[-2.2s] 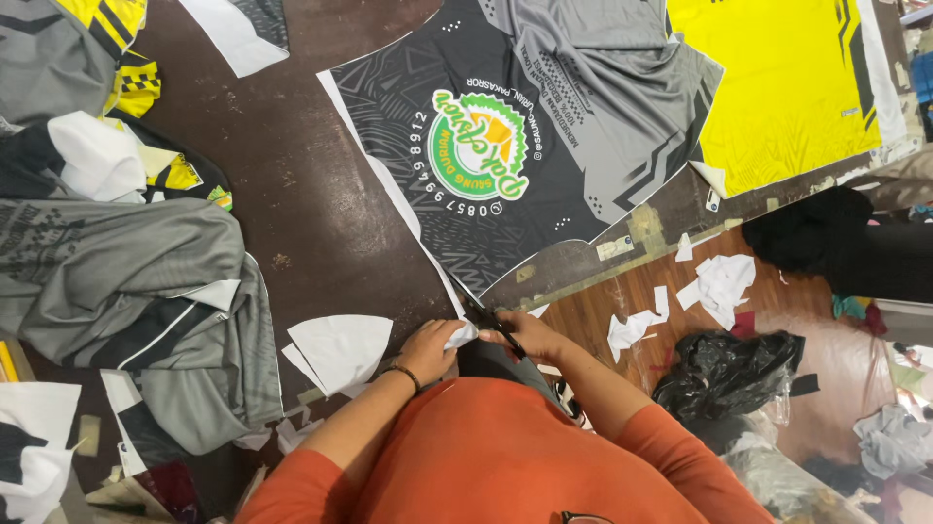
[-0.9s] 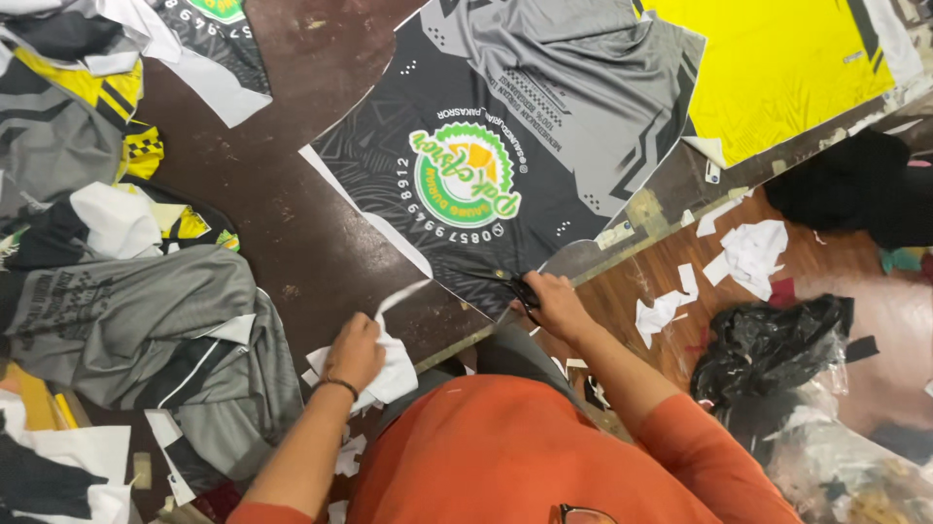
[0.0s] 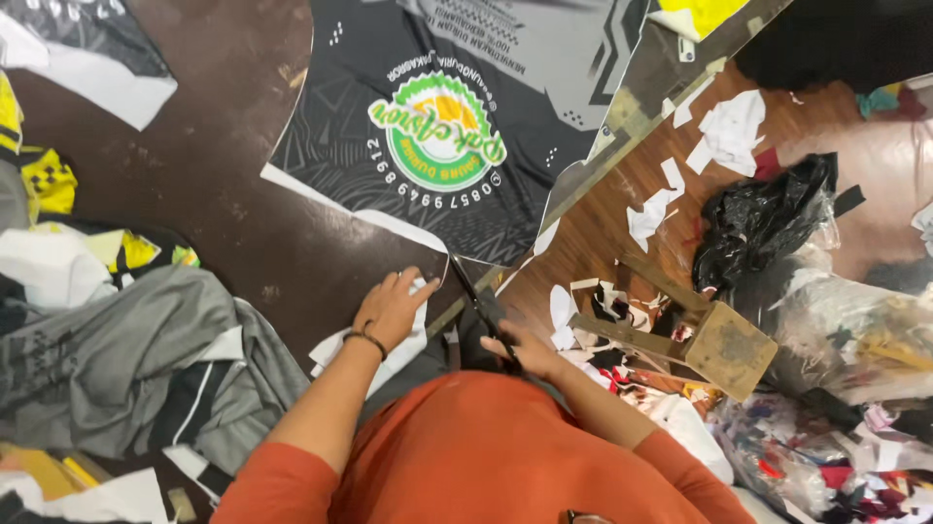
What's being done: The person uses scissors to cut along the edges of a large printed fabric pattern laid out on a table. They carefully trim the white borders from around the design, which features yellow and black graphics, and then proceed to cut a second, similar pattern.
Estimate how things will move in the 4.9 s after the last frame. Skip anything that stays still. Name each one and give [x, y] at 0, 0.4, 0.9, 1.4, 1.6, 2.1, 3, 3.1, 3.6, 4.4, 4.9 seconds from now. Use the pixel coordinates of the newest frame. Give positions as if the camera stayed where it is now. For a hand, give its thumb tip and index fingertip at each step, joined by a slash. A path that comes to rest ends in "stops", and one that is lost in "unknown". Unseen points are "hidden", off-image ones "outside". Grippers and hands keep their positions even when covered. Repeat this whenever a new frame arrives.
black scissors: [481, 310] [479, 313] [476, 316] [475, 309] [476, 300] [480, 276] [466, 262] [461, 261] [450, 256] [434, 232] [420, 212]
wide white fabric offcut with thin tail: [382, 346] [377, 343] [377, 344] [375, 340] [367, 345] [355, 361] [360, 369] stops
left hand: [418, 321]/[437, 283] [409, 316]/[431, 299] [406, 317]/[429, 299] [403, 315]/[425, 298] [405, 319]/[424, 302] [417, 331]/[427, 316] [440, 341]/[445, 324] [442, 341]/[447, 323] [449, 344]/[451, 331] stops
right hand: [479, 344]/[495, 350] [468, 338]/[489, 346] [465, 339]/[487, 347] [465, 334]/[488, 343] [466, 323]/[487, 328] [480, 302]/[501, 298] [463, 282]/[484, 279] [457, 279]/[479, 276] [445, 278]/[472, 274] [440, 257]/[465, 245] [431, 233]/[453, 214]

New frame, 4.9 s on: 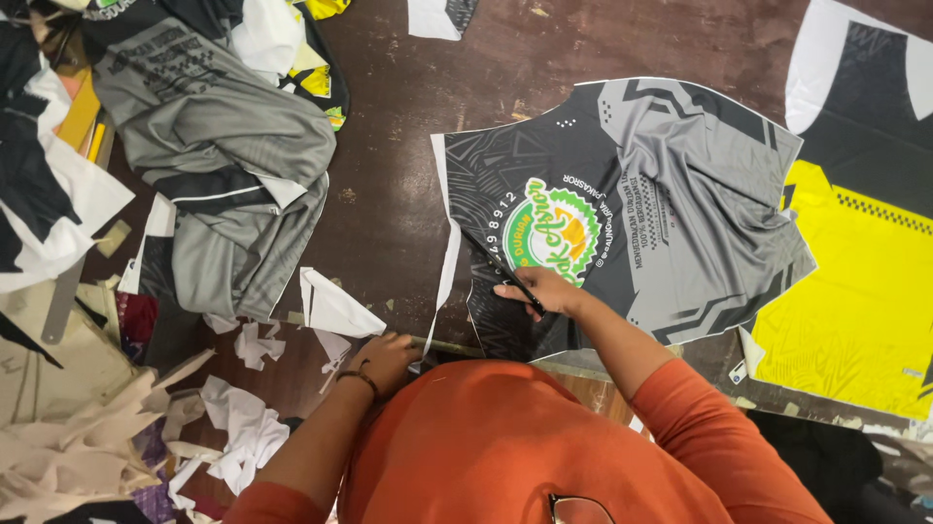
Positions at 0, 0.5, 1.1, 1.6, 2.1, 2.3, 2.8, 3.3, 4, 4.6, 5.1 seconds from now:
black scissors: [503, 272] [506, 263] [461, 286] [456, 276] [454, 261] [453, 255] [452, 239] [452, 222] [449, 187] [534, 251] [617, 304]
gray and black printed fabric panel: [620, 226] [620, 226] [620, 226] [620, 226] [620, 226] [620, 226] [620, 226] [620, 226] [620, 226] [584, 241] outside
wide white fabric offcut with thin tail: [337, 307] [338, 309] [339, 281] [337, 283] [337, 285] [336, 287] [339, 286] [338, 287] [340, 296] stops
narrow white fabric strip: hidden hidden hidden hidden hidden hidden hidden [439, 175] [441, 155] stops
left hand: [405, 370]/[415, 361] [386, 357]/[390, 350] [429, 257]/[436, 235] [431, 257]/[430, 243] [430, 264]/[432, 250] [423, 266]/[435, 250] [421, 265]/[429, 256] [423, 267]/[423, 260] [427, 270]/[424, 266] [464, 290]/[487, 220] outside
right hand: [495, 291]/[518, 297] [500, 284]/[521, 284] [442, 293]/[450, 308] [436, 289]/[449, 307] [433, 266]/[447, 288] [430, 259]/[444, 280] [432, 241]/[445, 264] [433, 226]/[445, 248] [430, 199]/[450, 221] [519, 276]/[536, 276] [582, 321]/[602, 345]

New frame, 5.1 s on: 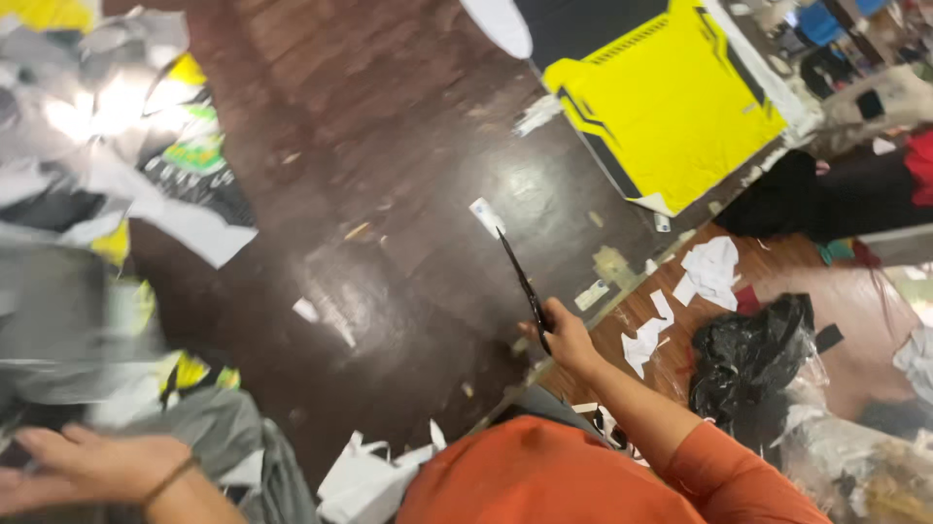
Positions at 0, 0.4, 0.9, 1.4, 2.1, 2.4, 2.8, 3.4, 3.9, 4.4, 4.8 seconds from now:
black scissors: [528, 291] [637, 170] [662, 181] [616, 202] [588, 337] [544, 353] [519, 347] [525, 338] [523, 322] [514, 306] [504, 297]
yellow and black printed fabric panel: [649, 73] [649, 73] [618, 79] [524, 74] [507, 183] [508, 188] [507, 186] [503, 183] [502, 181] stops
left hand: [32, 434]/outside [415, 222]/[406, 211] [531, 42]/[518, 20] [434, 127]/[406, 110] [458, 353]/[436, 327] [479, 355]/[472, 325] [472, 359]/[468, 328] [481, 353]/[470, 325] [483, 350]/[470, 322] stops
right hand: [520, 326]/[549, 326] [646, 201]/[654, 187] [680, 202]/[675, 194] [648, 219]/[635, 199] [588, 357]/[596, 361] [539, 372]/[547, 377] [511, 370]/[526, 377] [527, 359]/[546, 361] [522, 344]/[542, 343] [522, 327]/[539, 319] [512, 316]/[530, 307]

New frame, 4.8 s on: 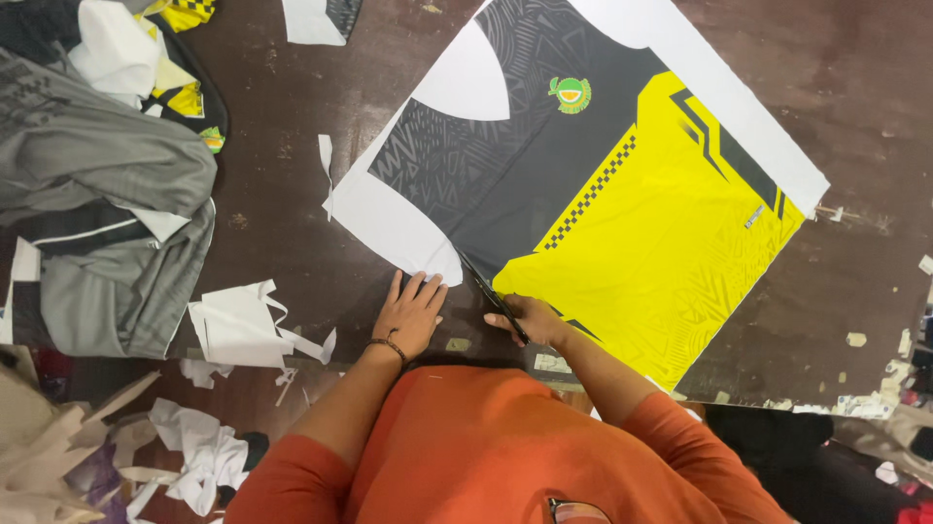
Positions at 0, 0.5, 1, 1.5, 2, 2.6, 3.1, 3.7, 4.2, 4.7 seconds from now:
black scissors: [493, 297] [485, 277] [478, 262] [466, 246] [458, 234] [438, 220] [450, 232] [686, 304] [453, 390] [409, 342]
yellow and black printed fabric panel: [590, 196] [589, 198] [591, 193] [592, 195] [593, 192] [593, 188] [584, 187] [622, 210] [621, 220] [621, 220]
oval white fabric offcut: hidden hidden hidden hidden [377, 226] [371, 225] [374, 212] [476, 293] [424, 335] [377, 334]
left hand: [439, 318]/[443, 287] [440, 316]/[442, 285] [440, 316]/[441, 286] [441, 316]/[442, 287] [442, 314]/[441, 286] [443, 314]/[442, 286] [416, 273]/[413, 257] [427, 315]/[430, 286] [395, 328]/[413, 306] [389, 328]/[406, 303]
right hand: [483, 319]/[504, 325] [472, 296]/[497, 302] [468, 282]/[493, 285] [460, 266]/[485, 267] [447, 253]/[474, 253] [425, 237]/[455, 236] [448, 255]/[468, 246] [680, 323]/[699, 312] [450, 419]/[459, 407] [383, 361]/[393, 374]

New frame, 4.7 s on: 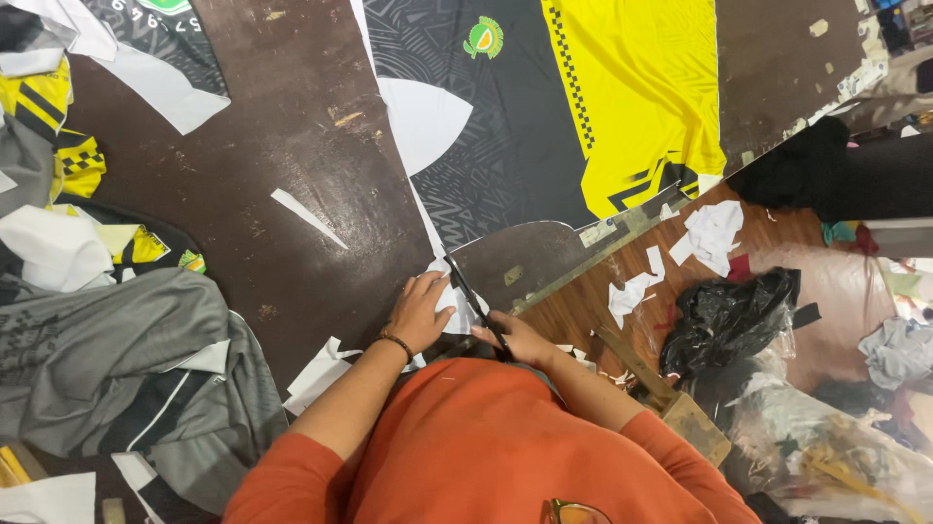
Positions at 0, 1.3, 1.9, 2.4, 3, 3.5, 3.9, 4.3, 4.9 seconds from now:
black scissors: [477, 306] [455, 279] [450, 265] [444, 251] [558, 229] outside outside outside [628, 110]
yellow and black printed fabric panel: [561, 95] [561, 95] [561, 95] [561, 95] [561, 95] [551, 92] [533, 27] outside outside
oval white fabric offcut: [456, 303] [413, 297] [411, 293] [410, 291] [387, 193] outside outside outside [525, 108]
left hand: [452, 309]/[448, 280] [444, 322]/[442, 292] [444, 325]/[441, 299] [443, 327]/[441, 299] [344, 229]/[330, 214] [464, 141]/[436, 100] [484, 153]/[448, 123] [515, 184]/[494, 155] [515, 199]/[508, 189]
right hand: [470, 334]/[484, 340] [449, 302]/[468, 311] [439, 278]/[458, 289] [434, 269]/[454, 280] [562, 253]/[564, 228] outside outside outside [620, 127]/[623, 112]

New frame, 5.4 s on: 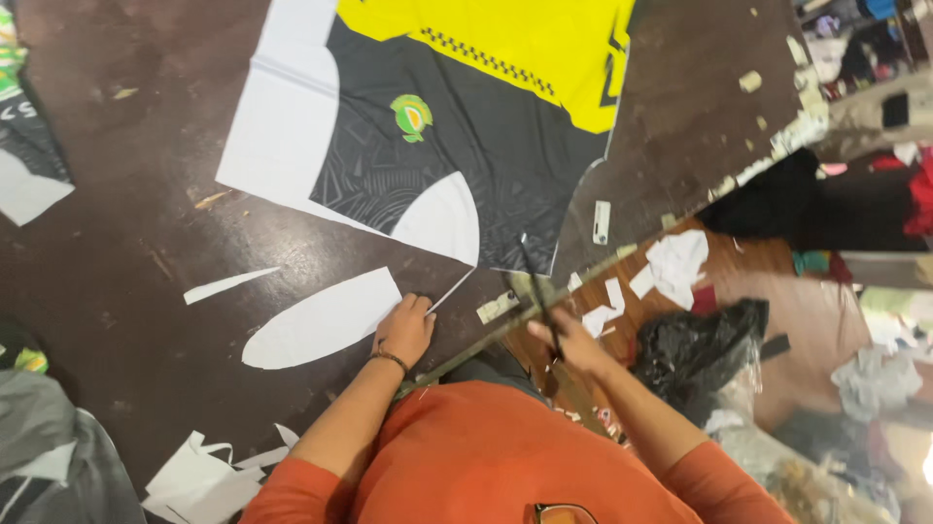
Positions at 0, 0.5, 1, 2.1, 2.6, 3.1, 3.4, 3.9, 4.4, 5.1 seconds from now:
black scissors: [542, 309] [473, 335] [473, 337] [479, 326] [485, 321] [487, 314] [488, 306] [493, 288] [494, 267] [491, 244]
oval white fabric offcut: [324, 320] [340, 338] [333, 333] stops
left hand: [434, 317]/[429, 308] [438, 327]/[434, 323] [439, 324]/[436, 311] [454, 306]/[461, 277] [456, 305]/[464, 271] [459, 303]/[463, 271] [461, 300]/[463, 271] [462, 300]/[462, 272] stops
right hand: [515, 327]/[536, 335] [462, 345]/[463, 365] [456, 344]/[460, 363] [460, 332]/[469, 354] [466, 330]/[473, 349] [467, 322]/[476, 342] [470, 319]/[479, 337] [476, 297]/[487, 316] [478, 282]/[492, 299] [478, 262]/[494, 277]

